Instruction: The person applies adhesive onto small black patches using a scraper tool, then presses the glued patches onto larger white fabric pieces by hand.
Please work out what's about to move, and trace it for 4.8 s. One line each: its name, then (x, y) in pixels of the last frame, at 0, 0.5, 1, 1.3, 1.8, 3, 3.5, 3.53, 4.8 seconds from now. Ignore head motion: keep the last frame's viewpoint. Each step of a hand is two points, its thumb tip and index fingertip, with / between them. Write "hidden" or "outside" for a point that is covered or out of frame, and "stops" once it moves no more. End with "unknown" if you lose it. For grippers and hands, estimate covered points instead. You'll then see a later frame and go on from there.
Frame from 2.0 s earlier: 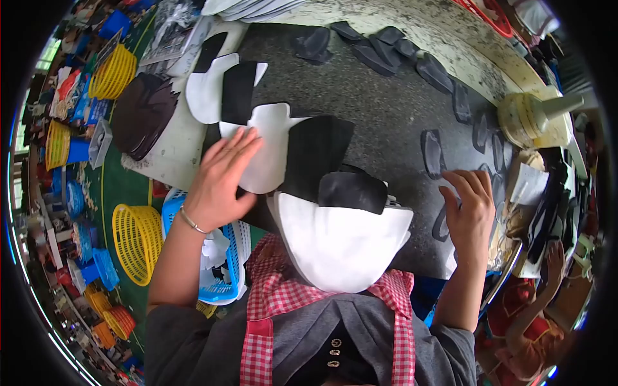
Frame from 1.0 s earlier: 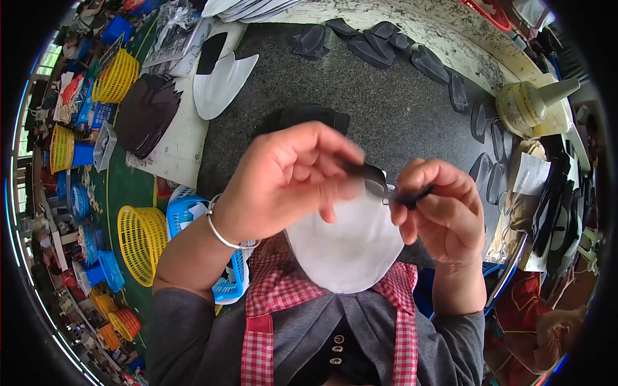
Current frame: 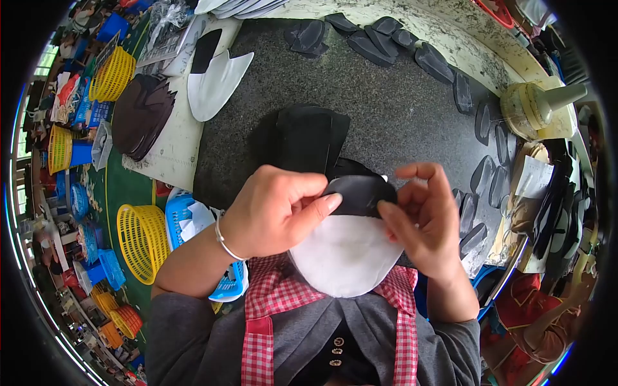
stack of white fabric pieces with black patches: (345, 246) (345, 246) (345, 246) (345, 246) (345, 246) (345, 246) (345, 246) (345, 246) (283, 262)
white fabric piece with black strip: (214, 85) (214, 85) (220, 79) (186, 78) (342, 238) (342, 238) (342, 238) (342, 238) hidden
small black patch: hidden (451, 211) (451, 211) (451, 211) (441, 208) (349, 191) (343, 183) (342, 182) hidden
left hand: (332, 200)/(294, 214) (334, 185)/(315, 196) (222, 107)/(208, 83) (174, 113)/(169, 93) (347, 334)/(371, 265) (325, 191)/(303, 199) (321, 203)/(345, 191) (318, 203)/(343, 190) (253, 307)/(232, 235)
right hand: (384, 205)/(396, 179) (377, 203)/(369, 188) (437, 209)/(441, 185) (471, 230)/(476, 221) (464, 224)/(463, 207) (370, 198)/(379, 184) (372, 199)/(364, 187) (373, 199)/(365, 186) (246, 270)/(248, 198)

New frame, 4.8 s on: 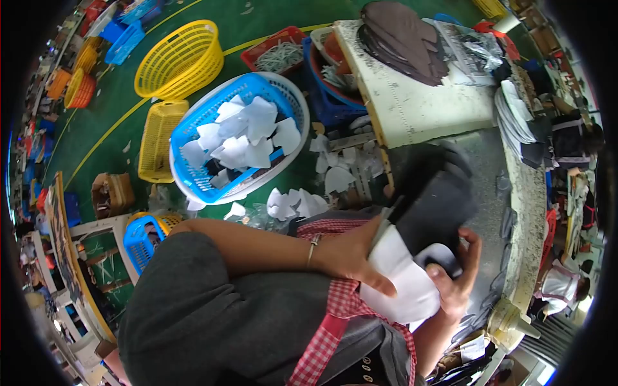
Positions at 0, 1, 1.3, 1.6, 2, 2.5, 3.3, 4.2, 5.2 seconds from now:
stack of white fabric pieces with black patches: (404, 272) (454, 109) (446, 117) stops
fanned stack of white and black fabric pieces: (517, 121) (517, 121) (515, 124) (526, 123) (494, 179) (507, 220) stops
white fabric piece with black strip: hidden hidden hidden hidden (483, 189) (501, 274) (473, 306) (473, 306) hidden
small black patch: (447, 331) (447, 331) (447, 331) (447, 331) (447, 331) (447, 331) (441, 292) (444, 276) hidden
small black patch: (466, 321) (466, 321) (466, 321) (466, 321) (466, 321) (466, 321) (466, 321) (466, 321) (473, 309)
left hand: (391, 292)/(408, 222) (492, 86)/(500, 46) (499, 121)/(521, 103) (500, 123)/(522, 102) (461, 202)/(507, 179) (483, 283)/(491, 281) (449, 291)/(445, 286) (466, 260)/(476, 262) (440, 325)/(454, 292)
right hand: (428, 267)/(459, 229) (530, 154)/(516, 160) (529, 135)/(515, 138) (531, 129)/(530, 131) (494, 185)/(488, 172) (441, 341)/(449, 339) (449, 303)/(454, 293) (447, 298)/(455, 286) (470, 320)/(470, 314)

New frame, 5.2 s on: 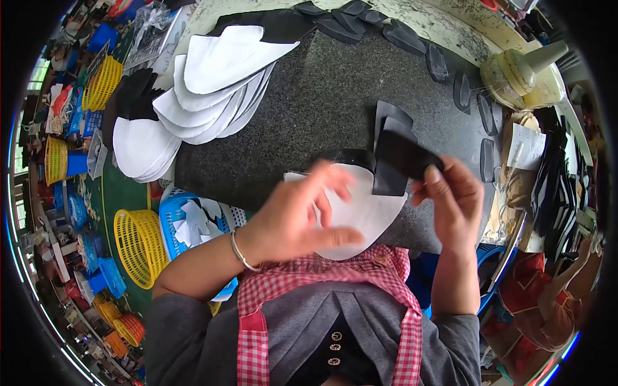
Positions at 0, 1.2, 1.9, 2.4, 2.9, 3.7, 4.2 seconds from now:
white fabric piece with black strip: (230, 58) (230, 58) (297, 109) (339, 222) (339, 222) (339, 222) hidden
white fabric piece with black strip: hidden hidden hidden (219, 80) (219, 80) (218, 82) (336, 218)
small black patch: (410, 157) (348, 171) (348, 171) hidden hidden hidden hidden
small black patch: (488, 160) (488, 160) (487, 147) (360, 183) (350, 175) (344, 180) hidden
small black patch: (464, 214) (464, 214) (464, 214) (464, 214) (464, 214) (469, 195) (392, 192)
left hand: (358, 245)/(349, 181) (274, 130)/(284, 103) (288, 154)/(313, 122) (341, 190)/(325, 190) (327, 180)/(314, 183) (207, 100)/(213, 83) (342, 230)/(339, 188)
right hand: (428, 171)/(421, 163) (445, 171)/(443, 153) (499, 165)/(501, 154) (385, 192)/(384, 169) (367, 189)/(379, 174) (472, 211)/(472, 199) (408, 195)/(407, 176)

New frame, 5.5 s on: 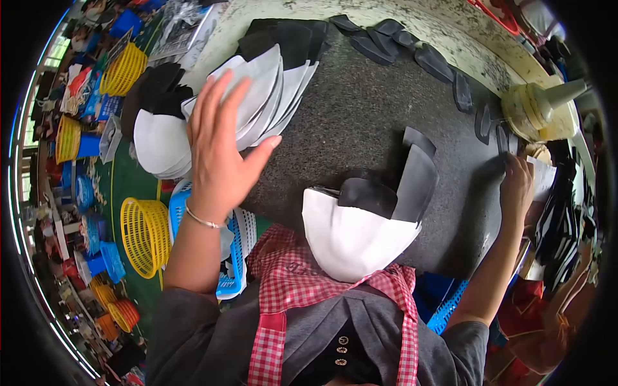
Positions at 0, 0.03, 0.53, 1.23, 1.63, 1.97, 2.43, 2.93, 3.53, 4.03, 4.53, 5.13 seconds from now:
fanned stack of white and black fabric pieces: (259, 96) (259, 96) (259, 96) (259, 96) (259, 96) (259, 96) (259, 96) (259, 96) (259, 96) (259, 96) (259, 96) (270, 116)
white fabric piece with black strip: (243, 87) (243, 87) (255, 97) (357, 207) (360, 247) (360, 247) (360, 247) (360, 247) hidden hidden hidden hidden
white fabric piece with black strip: hidden hidden hidden (245, 118) (245, 118) (245, 118) (245, 118) (263, 123) (364, 245) stops
white fabric piece with black strip: hidden hidden hidden hidden hidden hidden hidden hidden (242, 107) (242, 107) (242, 107) (290, 126)
small black patch: (503, 143) (503, 143) (503, 165) (485, 188) (395, 215) (375, 209) (378, 202) (374, 206) hidden hidden hidden hidden
small black patch: (483, 123) (483, 123) (483, 123) (483, 123) (483, 123) (483, 123) (483, 123) (494, 131) (399, 217) (384, 201) stops
small black patch: (463, 92) (463, 92) (463, 92) (463, 92) (463, 92) (463, 92) (463, 92) (463, 92) (463, 92) (463, 92) (463, 92) (481, 157)
left hand: (272, 137)/(262, 97) (261, 130)/(244, 88) (254, 113)/(254, 104) (374, 268)/(395, 253) (369, 232)/(360, 212) (353, 208)/(337, 206) (340, 213)/(366, 197) (255, 151)/(266, 121) (377, 243)/(374, 202) (370, 199)/(352, 198) (279, 148)/(277, 103) (314, 172)/(318, 155)
right hand: (509, 167)/(510, 153) (509, 167)/(511, 153) (511, 185)/(509, 174) (501, 195)/(499, 186) (416, 217)/(426, 185) (390, 218)/(408, 210) (398, 219)/(393, 208) (489, 146)/(487, 132) (423, 222)/(418, 212) (398, 221)/(406, 208) (473, 135)/(466, 113) (484, 169)/(485, 163)

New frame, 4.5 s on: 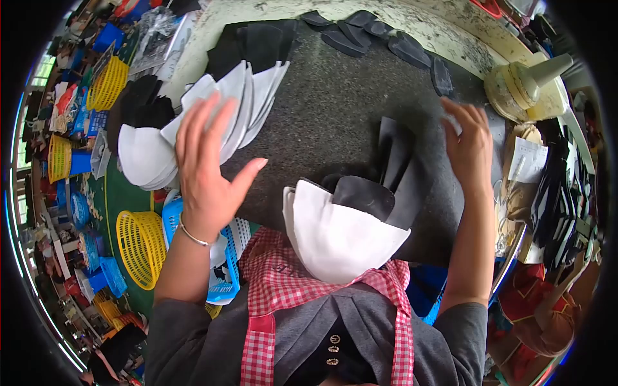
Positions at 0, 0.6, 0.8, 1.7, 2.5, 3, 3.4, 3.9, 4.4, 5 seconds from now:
white fabric piece with black strip: (208, 106) (259, 128) (279, 131) (344, 250) (344, 250) (344, 250) hidden hidden hidden hidden
white fabric piece with black strip: hidden hidden hidden (272, 140) (269, 130) (318, 169) (350, 243) stops
small black patch: (441, 76) (465, 142) (475, 158) (363, 213) (364, 201) hidden hidden hidden hidden hidden
small black patch: (409, 49) (409, 49) (409, 49) (409, 49) (409, 49) (453, 103) (427, 167) (366, 206) (363, 195) (370, 199)
small black patch: hidden hidden hidden hidden hidden hidden (424, 112) (424, 112) (424, 112) (442, 123)
left hand: (252, 151)/(243, 107) (290, 171)/(291, 154) (285, 168)/(304, 147) (339, 212)/(313, 216) (269, 188)/(299, 155) (303, 223)/(325, 204) (355, 261)/(349, 181) (346, 206)/(331, 204) (322, 196)/(352, 183) (275, 174)/(304, 145)
right hand: (455, 120)/(445, 97) (469, 154)/(470, 147) (484, 174)/(486, 164) (382, 225)/(394, 193) (433, 101)/(425, 84) (464, 112)/(461, 103) (448, 183)/(439, 162) (385, 215)/(401, 207) (392, 218)/(385, 202) (456, 140)/(453, 127)

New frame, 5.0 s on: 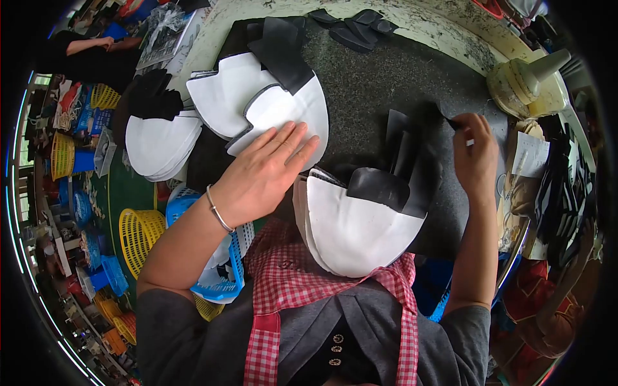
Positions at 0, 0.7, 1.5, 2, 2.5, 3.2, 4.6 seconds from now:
white fabric piece with black strip: (285, 121) (380, 233) (371, 229) (371, 229) (371, 229) hidden hidden
white fabric piece with black strip: hidden (242, 84) (242, 84) (242, 84) (254, 97) (348, 163) (366, 218)
small black patch: (447, 116) (504, 162) (392, 192) (393, 190) (393, 190) hidden hidden
bunch of small black patches: (354, 34) (354, 34) (354, 34) (354, 34) (450, 93) hidden (459, 106)
small black patch: (323, 17) (323, 17) (323, 17) (323, 17) (323, 17) outside (385, 178)
left hand: (285, 164)/(314, 135) (341, 275)/(365, 260) (373, 192)/(363, 191) (294, 141)/(306, 97) (259, 144)/(257, 101) (348, 231)/(373, 215) (331, 171)/(353, 151)
right hand: (461, 132)/(458, 120) (520, 181)/(519, 172) (405, 206)/(417, 199) (391, 75)/(381, 60) (451, 126)/(450, 114) (410, 1)/outside (416, 178)/(406, 160)

